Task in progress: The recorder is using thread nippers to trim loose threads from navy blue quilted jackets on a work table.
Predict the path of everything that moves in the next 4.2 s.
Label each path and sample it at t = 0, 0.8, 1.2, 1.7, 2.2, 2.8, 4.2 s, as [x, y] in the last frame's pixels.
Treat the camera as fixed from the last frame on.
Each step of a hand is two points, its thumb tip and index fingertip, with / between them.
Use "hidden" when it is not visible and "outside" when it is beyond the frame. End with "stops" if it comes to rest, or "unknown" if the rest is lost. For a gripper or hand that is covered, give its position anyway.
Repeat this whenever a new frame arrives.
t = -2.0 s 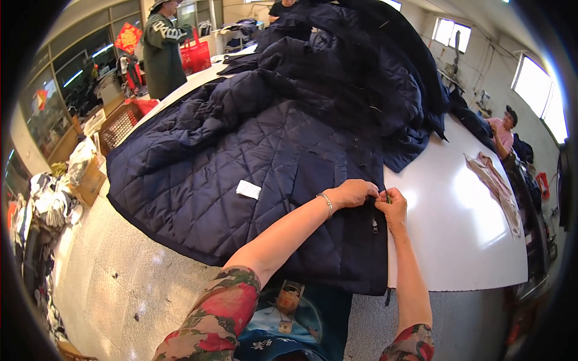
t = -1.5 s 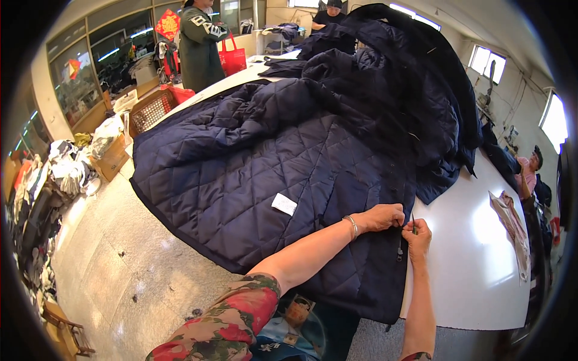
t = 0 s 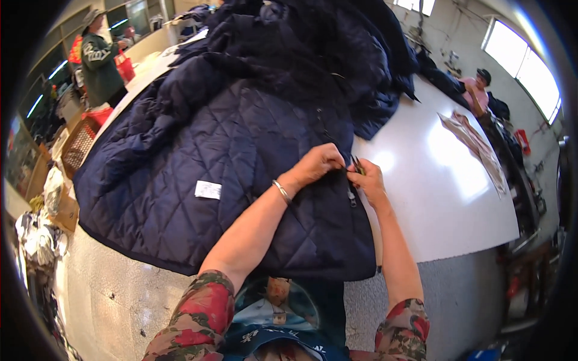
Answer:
green-handled thread nippers: [359, 167] [362, 163] [360, 157] [342, 137] [308, 145] [306, 148] [295, 156]
left hand: [339, 167]/[342, 166] [336, 162]/[341, 160] [334, 160]/[338, 158] [327, 156]/[324, 153] [296, 182]/[293, 172] [294, 181]/[292, 176] [298, 198]/[291, 194]
right hand: [347, 173]/[349, 171] [348, 170]/[350, 166] [347, 167]/[347, 165] [328, 139]/[331, 143] [296, 154]/[305, 153] [294, 157]/[308, 154] [293, 162]/[302, 156]

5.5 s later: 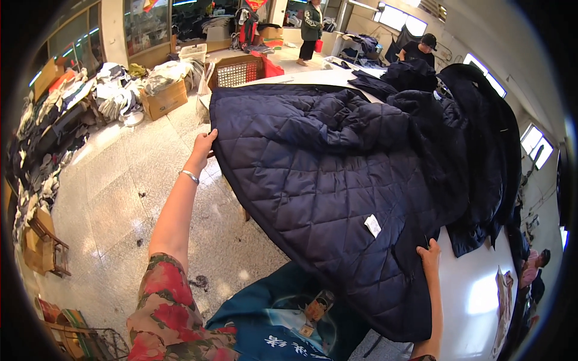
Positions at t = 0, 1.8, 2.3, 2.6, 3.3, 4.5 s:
navy blue quilted jacket: [348, 185] [364, 198] [364, 191] [363, 201] [352, 207] [345, 207]
green-handled thread nippers: [428, 244] [455, 227] [436, 167] [413, 201] [403, 204] [402, 205]
left hand: [217, 128]/[215, 136] [279, 132]/[271, 115] [266, 64]/[263, 61] [265, 63]/[259, 55] [321, 158]/[321, 136] [166, 193]/[164, 186]
right hand: [419, 248]/[430, 250] [444, 227]/[447, 233] [419, 171]/[421, 168] [398, 200]/[401, 205] [389, 204]/[390, 203] [390, 201]/[391, 211]

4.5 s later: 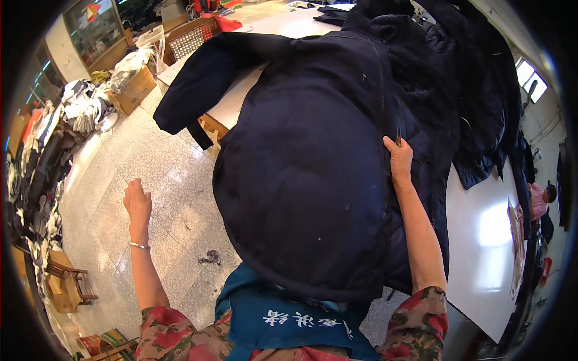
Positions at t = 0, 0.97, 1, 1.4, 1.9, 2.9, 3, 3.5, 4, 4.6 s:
navy blue quilted jacket: [334, 149] [317, 140] [317, 140] [317, 140] [317, 140] [317, 140] [317, 140] [317, 140] [323, 139] [341, 149]
green-handled thread nippers: [398, 138] [326, 164] [323, 167] [303, 163] [302, 163] [328, 154] [327, 153] [332, 152] [372, 115] [393, 137]
left hand: [149, 181]/[145, 175] [282, 167]/[274, 165] [282, 167]/[275, 165] [279, 168]/[273, 166] [277, 171]/[274, 166] [266, 174]/[265, 166] [283, 177]/[281, 170] [238, 151]/[236, 150] [250, 118]/[239, 102] [285, 115]/[282, 99]
right hand: [385, 136]/[387, 146] [329, 169]/[339, 157] [323, 173]/[333, 161] [305, 171]/[314, 161] [303, 167]/[314, 161] [323, 161]/[334, 156] [322, 160]/[333, 156] [328, 157]/[337, 154] [362, 118]/[376, 109] [382, 139]/[392, 131]

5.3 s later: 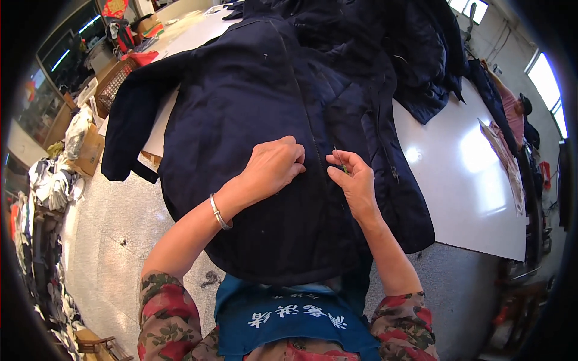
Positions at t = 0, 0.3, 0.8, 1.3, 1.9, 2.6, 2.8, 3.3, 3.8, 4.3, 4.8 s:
navy blue quilted jacket: [275, 131] [275, 131] [275, 131] [275, 131] [265, 120] [244, 117] [243, 117] [242, 119] [230, 130] [251, 137] [253, 144]
green-handled thread nippers: [342, 162] [347, 168] [343, 168] [335, 109] [325, 66] [241, 128] [243, 127] [244, 125] [204, 208] [235, 301] [325, 256]
left hand: [301, 169]/[294, 162] [271, 178]/[262, 177] [262, 195]/[262, 192] [159, 184]/[157, 180] [150, 109]/[146, 115] [202, 174]/[194, 158] [210, 175]/[202, 166] [156, 229]/[159, 227] [212, 227]/[202, 205] [219, 240]/[222, 216] [266, 258]/[275, 249]
right hand: [329, 167]/[332, 153] [334, 173]/[335, 157] [330, 173]/[331, 158] [324, 117]/[333, 109] [312, 77]/[326, 62] [243, 130]/[240, 113] [242, 130]/[241, 115] [242, 127]/[242, 115] [212, 204]/[193, 196] [245, 298]/[238, 298] [306, 258]/[304, 252]

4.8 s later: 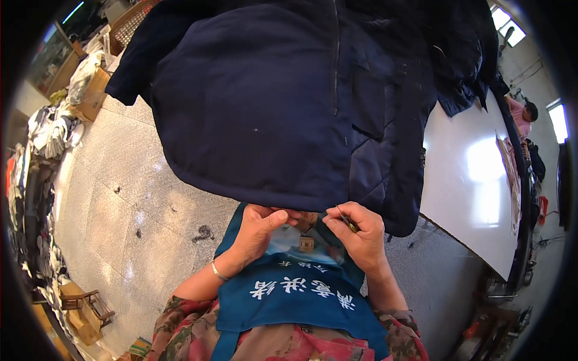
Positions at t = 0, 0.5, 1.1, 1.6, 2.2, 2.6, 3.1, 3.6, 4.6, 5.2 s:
navy blue quilted jacket: [289, 90] [293, 83] [329, 79] [326, 75] [325, 74] [323, 72] [312, 68] [309, 76] [297, 81] [296, 70]
green-handled thread nippers: [348, 221] [299, 225] [429, 173] [425, 154] [421, 156] [429, 168] [417, 139] [407, 126] [403, 124] [395, 121]
left hand: [286, 215]/[294, 206] [284, 217]/[291, 216] [392, 191]/[396, 182] [408, 160]/[414, 145] [396, 156]/[401, 149] [399, 157]/[403, 150] [397, 127]/[401, 118] [382, 149]/[391, 142] [281, 217]/[285, 217] [304, 110]/[321, 101]
right hand: [327, 221]/[326, 213] [293, 230]/[293, 216] [420, 168]/[424, 163] [413, 153]/[412, 148] [411, 154]/[408, 149] [419, 166]/[416, 160] [412, 137]/[405, 133] [388, 127]/[381, 130] [378, 135]/[377, 125] [371, 131]/[370, 124]

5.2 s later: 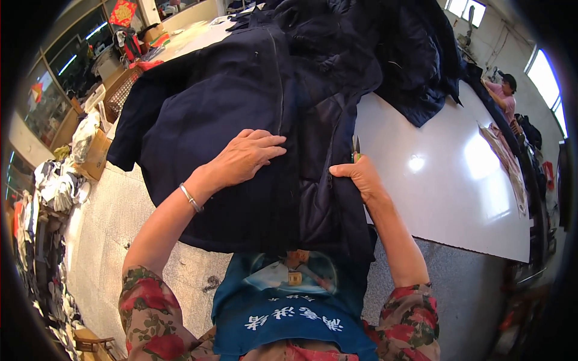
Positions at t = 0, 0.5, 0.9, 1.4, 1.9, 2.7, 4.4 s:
green-handled thread nippers: [356, 151] [358, 150] [357, 153] [358, 153] [355, 155] [352, 157] [370, 176]
left hand: [267, 162]/[280, 150] [278, 156]/[277, 158] [270, 162]/[280, 163] [284, 161]/[281, 156] [314, 166]/[311, 162] [317, 165]/[316, 160] [315, 169]/[311, 171]
right hand: [333, 167]/[335, 159] [334, 167]/[335, 161] [333, 172]/[336, 161] [333, 172]/[336, 163] [328, 176]/[331, 167] [325, 177]/[326, 168] [339, 174]/[349, 164]

